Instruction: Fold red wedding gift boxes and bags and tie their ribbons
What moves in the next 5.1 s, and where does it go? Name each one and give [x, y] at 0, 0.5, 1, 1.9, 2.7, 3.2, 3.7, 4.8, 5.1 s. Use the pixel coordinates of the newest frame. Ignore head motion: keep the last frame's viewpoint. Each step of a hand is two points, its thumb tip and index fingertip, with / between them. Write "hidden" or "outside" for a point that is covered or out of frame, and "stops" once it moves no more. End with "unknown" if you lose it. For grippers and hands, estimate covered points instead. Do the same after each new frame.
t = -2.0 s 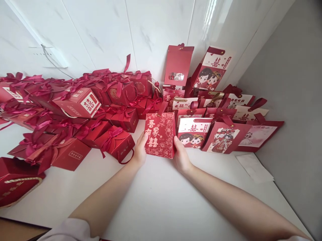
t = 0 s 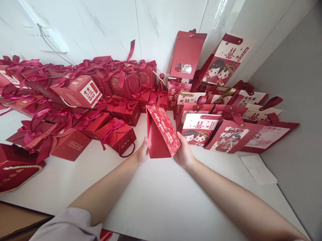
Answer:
left hand: [145, 135]/[159, 130] [144, 127]/[157, 125] [165, 145]/[160, 121] [143, 121]/[149, 119] [156, 131]/[172, 137] [155, 130]/[172, 136] [156, 130]/[174, 140] [155, 129]/[171, 139] [155, 130]/[171, 139]
right hand: [176, 131]/[167, 130] [163, 151]/[164, 128] [165, 146]/[165, 127] [173, 134]/[167, 129] [166, 144]/[162, 135] [168, 141]/[163, 133] unknown

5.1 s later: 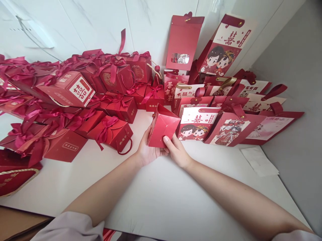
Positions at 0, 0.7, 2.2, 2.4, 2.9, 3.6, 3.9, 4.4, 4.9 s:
red floral gift bag with gold characters: [163, 128] [164, 128] [164, 128] [162, 125] [149, 118] [157, 125] [157, 125] [156, 126] [157, 129]
left hand: [152, 126]/[169, 135] [152, 125]/[169, 135] [151, 126]/[169, 135] [149, 123]/[165, 131] [136, 117]/[143, 115] [143, 122]/[148, 119] [145, 122]/[150, 119] [145, 124]/[149, 123] [148, 130]/[148, 135]
right hand: [164, 137]/[161, 135] [164, 137]/[161, 136] [164, 137]/[161, 140] [167, 137]/[163, 132] [162, 138]/[163, 128] [170, 131]/[169, 137] [170, 131]/[168, 137] [170, 131]/[166, 136] [171, 130]/[164, 135]

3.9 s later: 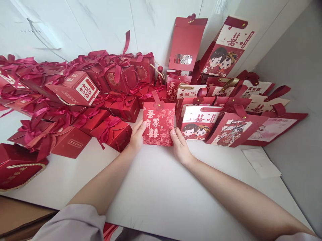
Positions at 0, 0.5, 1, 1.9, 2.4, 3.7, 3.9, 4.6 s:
left hand: [147, 121]/[152, 118] [147, 123]/[151, 122] [150, 128]/[150, 134] [149, 123]/[153, 120] [148, 122]/[145, 111] [153, 129]/[154, 118] [157, 129]/[152, 118] [147, 124]/[150, 121]
right hand: [172, 130]/[170, 136] [172, 131]/[168, 135] [173, 129]/[166, 134] [171, 130]/[169, 136] [164, 142]/[164, 137] [161, 142]/[161, 124] [160, 143]/[158, 127] [169, 132]/[164, 123]

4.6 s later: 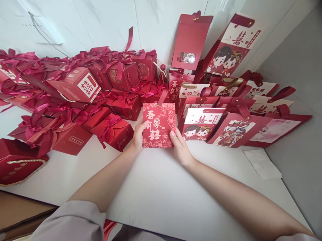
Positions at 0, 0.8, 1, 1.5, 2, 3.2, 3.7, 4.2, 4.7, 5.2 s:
red floral gift bag with gold characters: [159, 125] [158, 127] [160, 128] [168, 151] [172, 153] stops
left hand: [148, 122]/[152, 119] [150, 121]/[153, 120] [152, 123]/[155, 122] [171, 143]/[167, 136] [174, 145]/[171, 140] [174, 140]/[173, 140] [172, 141]/[170, 142] [172, 143]/[170, 142] [172, 147]/[171, 142] [176, 145]/[173, 142]
right hand: [171, 131]/[165, 122] [169, 135]/[166, 124] [169, 142]/[174, 128] [175, 147]/[174, 126] [198, 150]/[196, 149] [196, 147]/[190, 141] [189, 148]/[173, 144] [189, 150]/[171, 146] [181, 154]/[167, 147] [182, 145]/[181, 145]

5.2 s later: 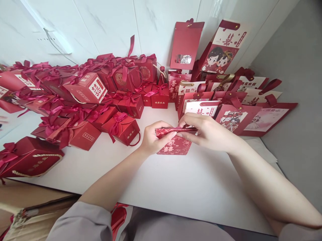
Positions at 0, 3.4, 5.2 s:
right hand: [181, 132]/[181, 132] outside [136, 187]/[144, 184]

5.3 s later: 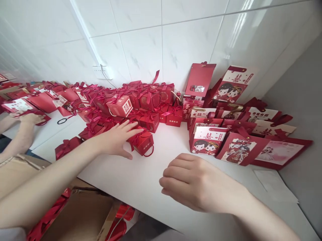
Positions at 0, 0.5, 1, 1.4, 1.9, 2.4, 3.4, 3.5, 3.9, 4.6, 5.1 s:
red and white cartoon couple gift bag: [207, 142] [207, 142] [207, 142] [207, 142] [191, 131] [186, 139] [188, 139] [189, 140] [188, 140] [190, 134] [192, 136]
small red box with ribbon bow and cord handle: [142, 141] [146, 138] [146, 130] [146, 122] [146, 109] stops
left hand: [133, 154]/[139, 129] [147, 149]/[150, 127] unknown
right hand: [165, 185]/[169, 186] [216, 159]/[209, 155] [228, 144]/[221, 143] [221, 125]/[216, 123] [203, 122]/[200, 115] [202, 125]/[202, 117] [202, 120]/[195, 117] [202, 120]/[194, 117] [202, 121]/[193, 119] [200, 122]/[201, 108] [198, 122]/[198, 110]

